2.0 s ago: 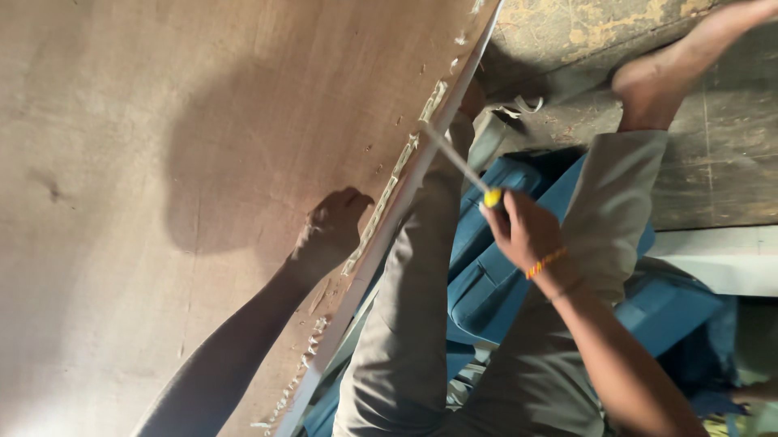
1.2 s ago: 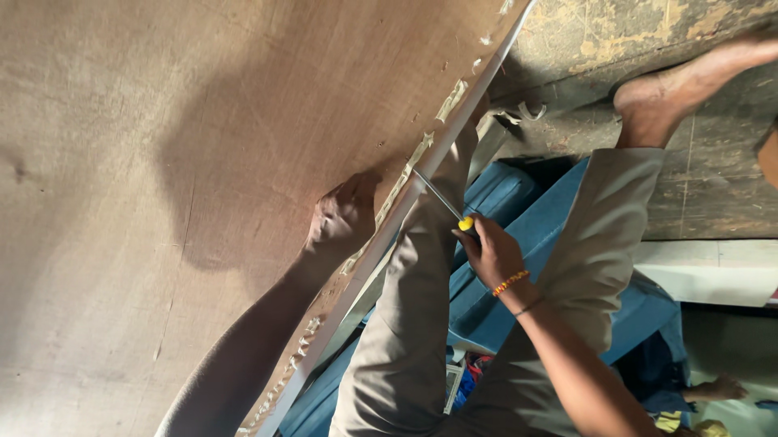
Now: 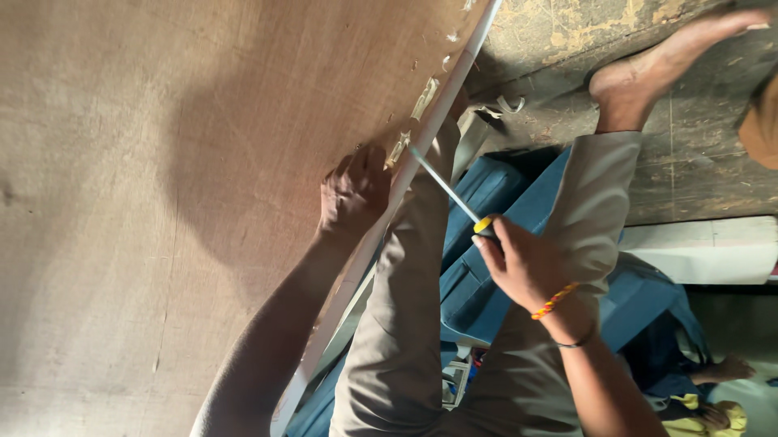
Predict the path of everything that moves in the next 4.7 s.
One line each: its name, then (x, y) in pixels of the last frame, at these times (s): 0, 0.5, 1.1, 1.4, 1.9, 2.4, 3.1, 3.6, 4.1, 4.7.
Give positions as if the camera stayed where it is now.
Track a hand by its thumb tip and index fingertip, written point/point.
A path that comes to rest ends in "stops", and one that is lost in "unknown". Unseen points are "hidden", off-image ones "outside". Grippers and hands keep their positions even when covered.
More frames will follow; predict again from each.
screwdriver with yellow and black handle: (483, 225) (465, 227) (473, 202) (466, 206) (449, 216) (462, 197) (473, 197) (459, 228) (468, 214) (463, 201)
left hand: (410, 185)/(381, 159) (384, 158)/(379, 159) (388, 164)/(381, 164) (387, 164)/(382, 161) (391, 167)/(384, 157) (394, 166)/(386, 155) (397, 168)/(389, 154) (394, 170)/(387, 159) (391, 164)/(384, 160) (391, 164)/(383, 157)
right hand: (477, 236)/(491, 230) (459, 237)/(468, 220) (475, 215)/(479, 192) (461, 215)/(469, 192) (442, 223)/(454, 213) (452, 199)/(464, 197) (466, 209)/(471, 188) (456, 215)/(460, 241) (449, 219)/(471, 218) (443, 207)/(465, 207)

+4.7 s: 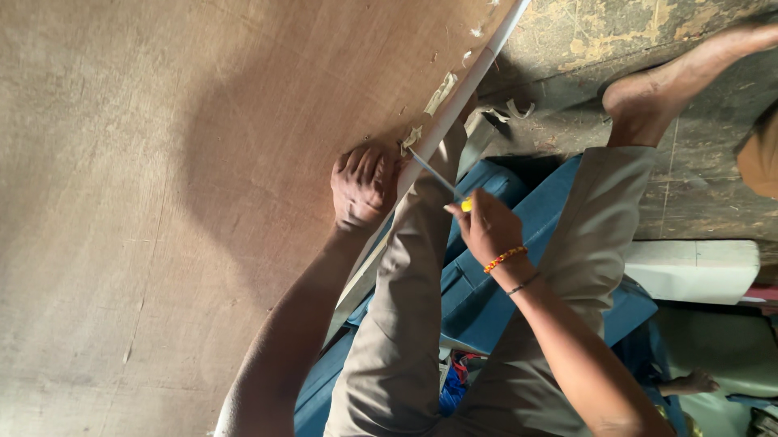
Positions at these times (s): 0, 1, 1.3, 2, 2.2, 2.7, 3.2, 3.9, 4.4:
screwdriver with yellow and black handle: (467, 204) (508, 191) (477, 72) (440, 48) (433, 54) (470, 123) (444, 121) (465, 171) (446, 250)
left hand: (397, 160)/(390, 152) (414, 152)/(398, 142) (397, 154)/(399, 150) (386, 144)/(378, 139) (430, 160)/(417, 166) (347, 172)/(361, 164) (377, 163)/(371, 161) (319, 214)/(324, 220) (337, 223)/(335, 218)
right hand: (446, 209)/(468, 210) (483, 189)/(498, 198) (441, 74)/(477, 67) (412, 66)/(452, 38) (411, 69)/(445, 43) (450, 126)/(471, 119) (424, 126)/(450, 101) (449, 174)/(467, 160) (433, 254)/(447, 242)

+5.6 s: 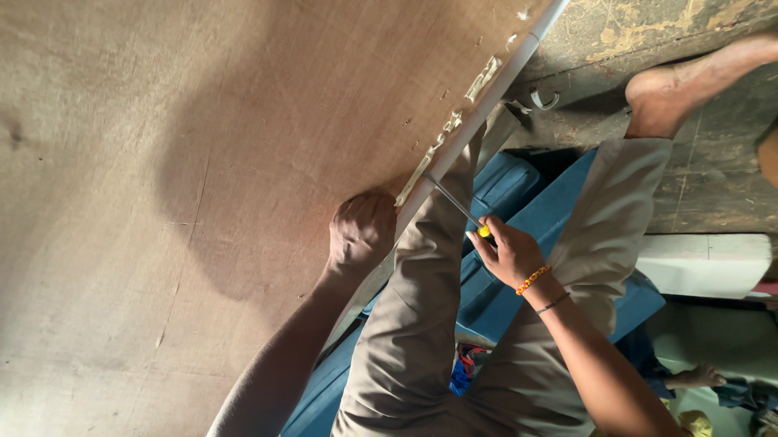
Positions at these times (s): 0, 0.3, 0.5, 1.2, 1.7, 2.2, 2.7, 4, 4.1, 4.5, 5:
screwdriver with yellow and black handle: (484, 231) (473, 221) (475, 244) (510, 238) (462, 84) (484, 99) (465, 272) (440, 241) (462, 237) (480, 232) (438, 116)
left hand: (389, 208)/(388, 202) (394, 208)/(389, 200) (396, 207)/(389, 198) (418, 159)/(415, 154) (400, 162)/(394, 159) (393, 118)/(391, 123) (371, 232)/(375, 226) (393, 218)/(393, 199) (402, 209)/(399, 190) (396, 198)/(388, 198) (357, 250)/(346, 247)
right hand: (470, 234)/(481, 223) (459, 226)/(468, 214) (467, 247)/(463, 255) (491, 240)/(505, 240) (425, 98)/(466, 85) (463, 104)/(484, 101) (458, 280)/(468, 260) (439, 255)/(436, 252) (455, 250)/(458, 236) (459, 238)/(480, 229) (403, 133)/(443, 126)

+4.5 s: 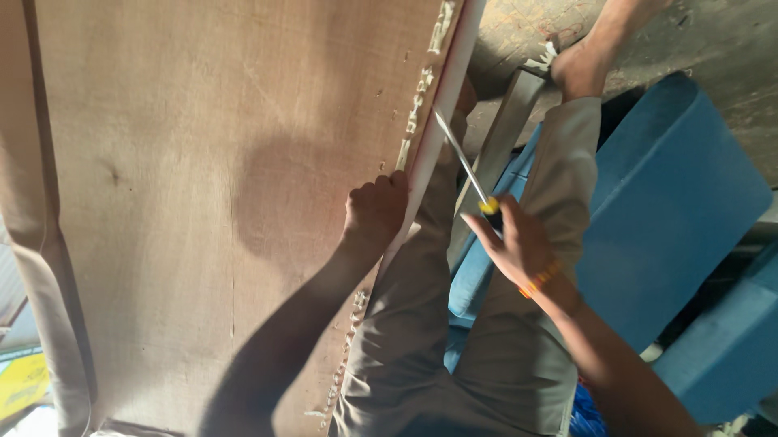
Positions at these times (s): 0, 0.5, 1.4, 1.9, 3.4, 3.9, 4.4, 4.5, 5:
screwdriver with yellow and black handle: (489, 206) (416, 100) (472, 281) (455, 275) (398, 112) (459, 198) (479, 246) (472, 243) (442, 270)
left hand: (401, 190)/(393, 191) (381, 248)/(371, 247) (377, 240)/(372, 248) (374, 240)/(370, 242) (364, 211)/(357, 227) (362, 218)/(364, 216) (357, 211)/(356, 211) (354, 211)/(354, 212) (337, 218)/(341, 211)
right hand: (466, 216)/(489, 204) (386, 126)/(424, 108) (466, 294)/(473, 270) (451, 286)/(457, 265) (380, 139)/(411, 107) (444, 209)/(462, 199) (472, 258)/(487, 245) (467, 256)/(480, 241) (447, 268)/(441, 284)

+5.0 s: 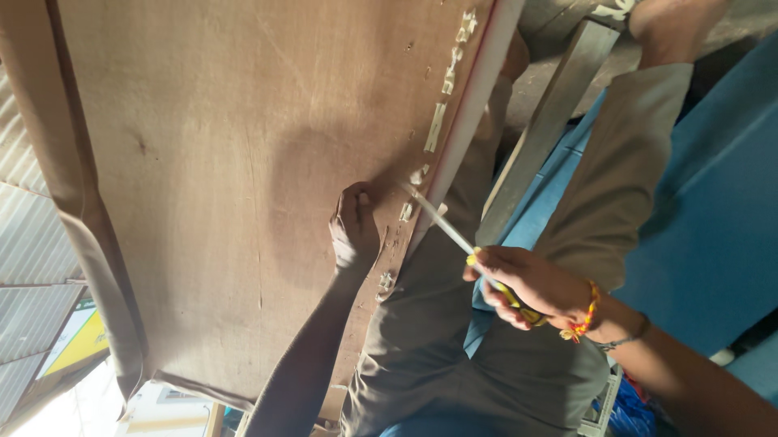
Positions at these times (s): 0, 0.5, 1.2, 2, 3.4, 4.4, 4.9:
screwdriver with yellow and black handle: (475, 257) (517, 192) (508, 279) (483, 271) (488, 270) (418, 266) (515, 280)
left hand: (363, 195)/(367, 188) (432, 193)/(418, 169) (413, 189)/(409, 187) (423, 185)/(412, 185) (430, 188)/(416, 178) (415, 173)/(417, 167) (410, 213)/(382, 201)
right hand: (481, 255)/(473, 273) (506, 201)/(508, 214) (502, 288)/(518, 273) (479, 278)/(491, 262) (479, 283)/(493, 259) (414, 277)/(423, 287) (492, 283)/(506, 275)

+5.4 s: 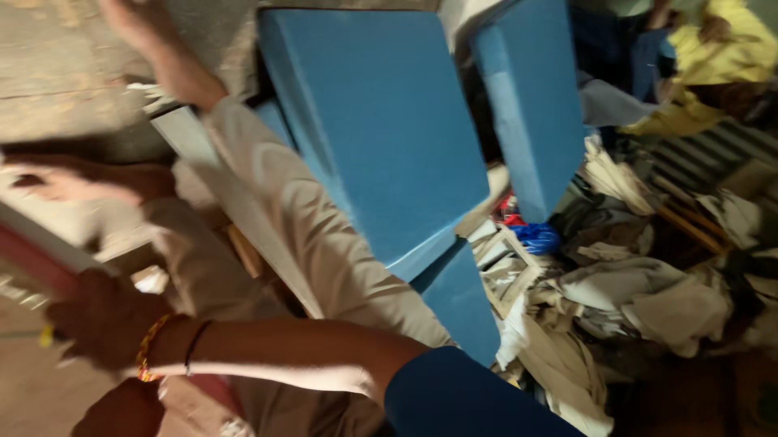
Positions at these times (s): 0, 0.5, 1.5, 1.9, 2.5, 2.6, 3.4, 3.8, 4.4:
screwdriver with yellow and black handle: (49, 335) (87, 296) (64, 234) (56, 230) (36, 232) (34, 231) (265, 114) (228, 32) outside
left hand: (150, 377)/(140, 390) (262, 371)/(258, 382) (167, 317)/(155, 332) (164, 315)/(164, 314) (203, 316)/(199, 320) (236, 314)/(231, 323) outside (91, 262)/(122, 258) (347, 342)/(353, 330)
right hand: (66, 348)/(63, 316) (103, 322)/(86, 288) (55, 281)/(77, 240) (50, 275)/(67, 236) (35, 273)/(44, 235) (36, 270)/(46, 232) (254, 143)/(270, 134) (225, 62)/(225, 23) outside

